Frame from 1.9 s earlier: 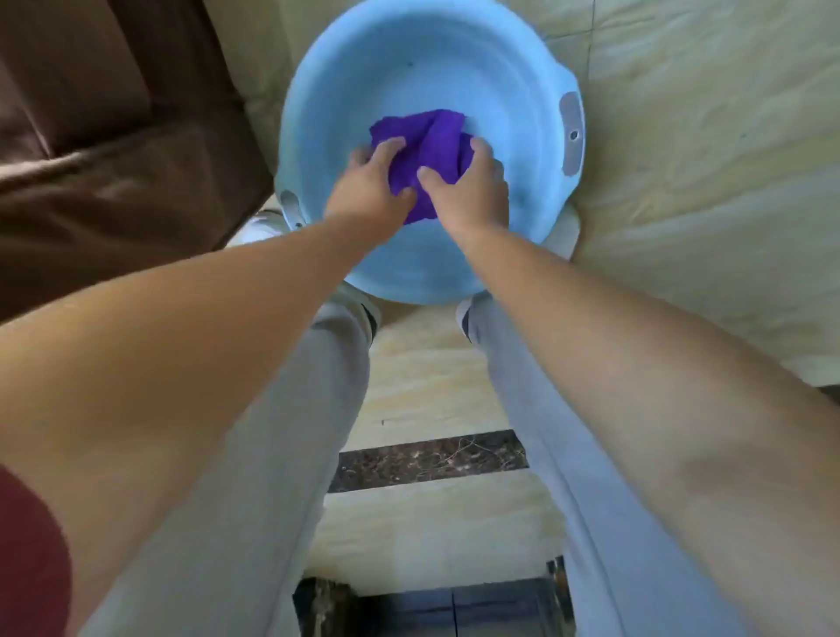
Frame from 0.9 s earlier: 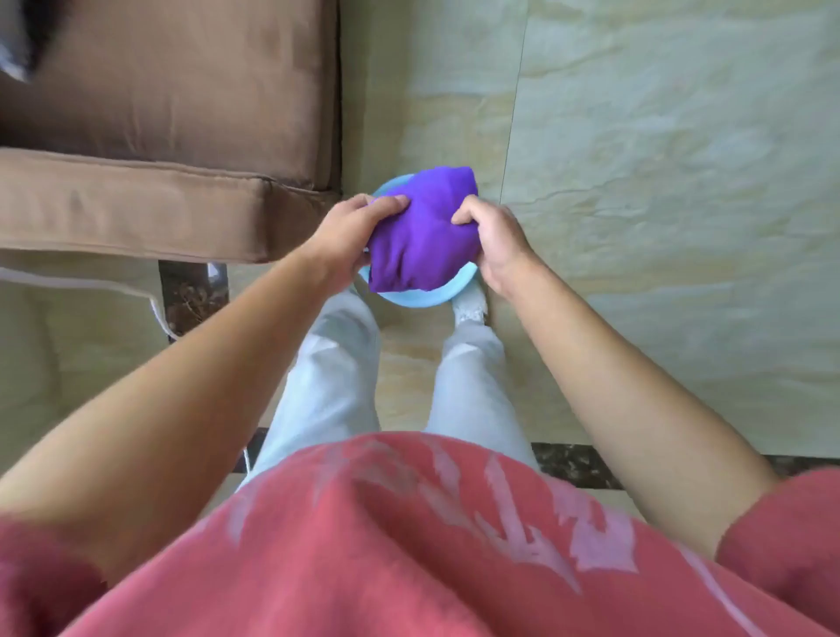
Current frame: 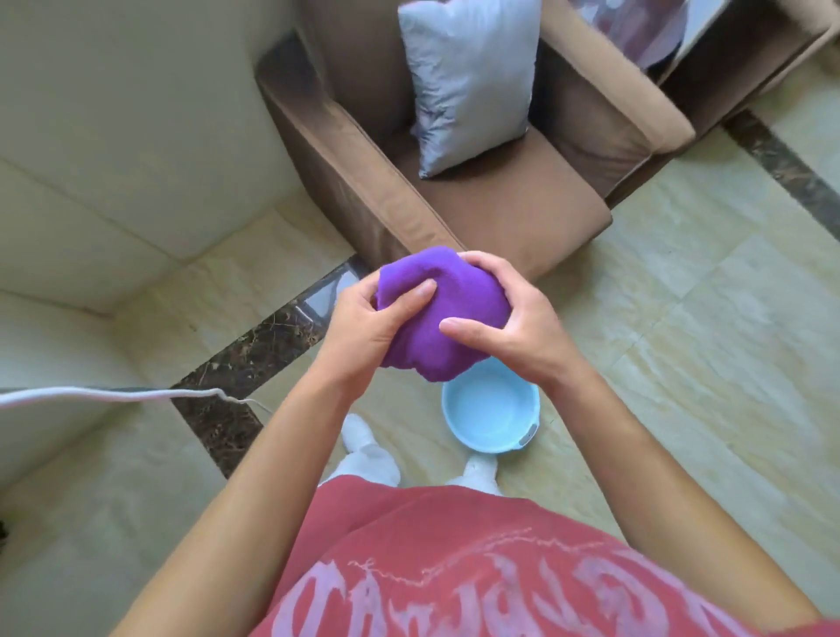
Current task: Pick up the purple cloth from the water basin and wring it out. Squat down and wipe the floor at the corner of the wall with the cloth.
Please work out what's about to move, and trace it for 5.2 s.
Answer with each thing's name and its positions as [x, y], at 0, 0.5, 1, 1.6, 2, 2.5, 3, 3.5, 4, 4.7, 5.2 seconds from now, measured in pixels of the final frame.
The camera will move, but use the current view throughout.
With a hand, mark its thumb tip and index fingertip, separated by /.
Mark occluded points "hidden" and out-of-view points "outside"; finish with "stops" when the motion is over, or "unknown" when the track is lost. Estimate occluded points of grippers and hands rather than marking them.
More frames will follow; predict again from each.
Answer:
purple cloth: [440, 313] [270, 211] [226, 152] [275, 226] [269, 239] [274, 241] [285, 215] [273, 224] [273, 226] [257, 235] [184, 283]
left hand: [428, 285]/[430, 277] [238, 184]/[245, 179] [197, 127]/[201, 137] [260, 227]/[258, 226] [259, 243]/[251, 244] [254, 265]/[242, 265] [270, 291]/[252, 277] [267, 294]/[250, 279] [267, 294]/[250, 279] [234, 318]/[222, 313] [191, 358]/[174, 369]
right hand: [444, 326]/[459, 258] [282, 175]/[296, 182] [231, 115]/[239, 145] [272, 211]/[278, 215] [265, 223]/[274, 224] [266, 222]/[277, 219] [280, 227]/[277, 216] [268, 232]/[271, 220] [274, 231]/[271, 219] [255, 243]/[254, 229] [181, 291]/[177, 277]

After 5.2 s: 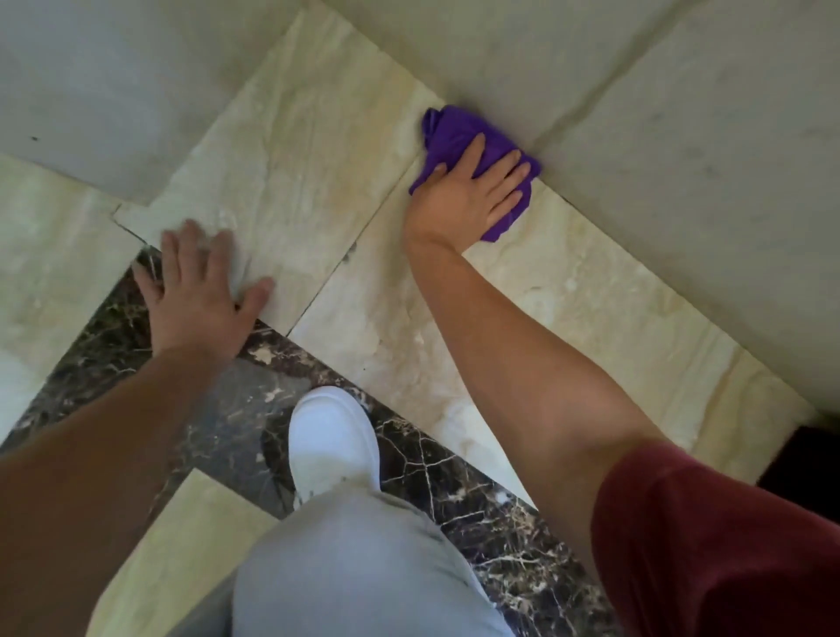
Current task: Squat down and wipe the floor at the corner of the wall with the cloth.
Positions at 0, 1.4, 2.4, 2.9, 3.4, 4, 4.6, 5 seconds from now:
purple cloth: [475, 168] [185, 209] [89, 259] [2, 178] outside outside outside outside
left hand: [264, 278]/[222, 235] [146, 370]/[52, 360] [85, 377]/outside outside outside outside outside outside
right hand: [450, 171]/[487, 144] [168, 260]/[168, 188] [82, 328]/[71, 271] outside outside outside outside outside

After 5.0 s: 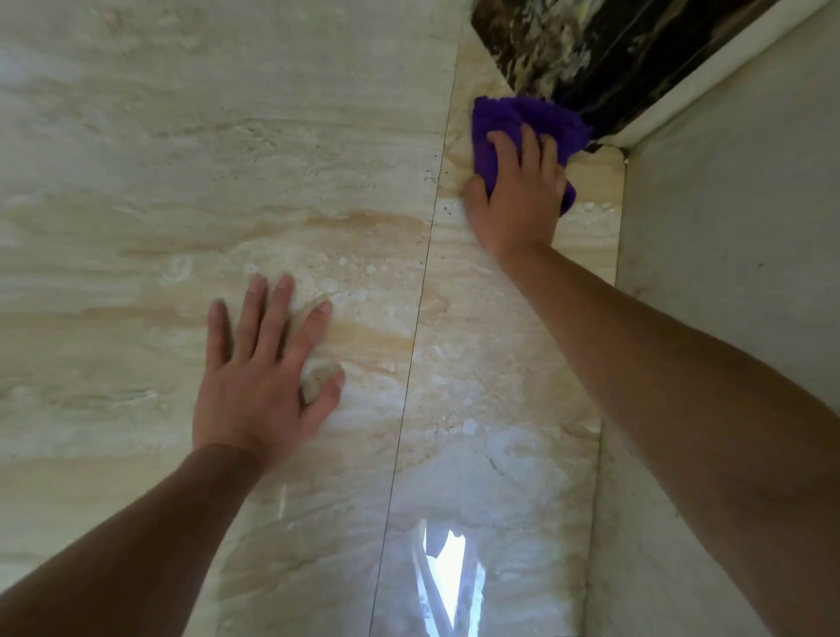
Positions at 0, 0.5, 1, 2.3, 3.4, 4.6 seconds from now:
purple cloth: [525, 147] [460, 59] [545, 155] [521, 141] [586, 176] [580, 346]
right hand: [480, 178]/[501, 138] [413, 94]/[427, 46] [515, 197]/[532, 169] [478, 167]/[495, 118] [549, 209]/[560, 169] [547, 376]/[558, 339]

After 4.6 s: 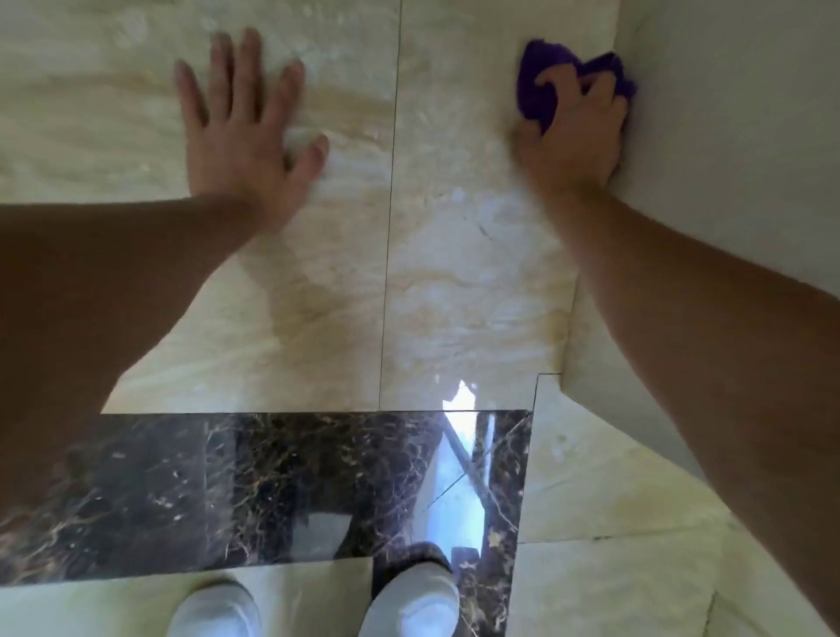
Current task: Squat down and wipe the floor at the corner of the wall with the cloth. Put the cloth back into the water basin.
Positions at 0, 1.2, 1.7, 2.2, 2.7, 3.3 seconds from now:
purple cloth: [570, 89] hidden hidden hidden outside outside

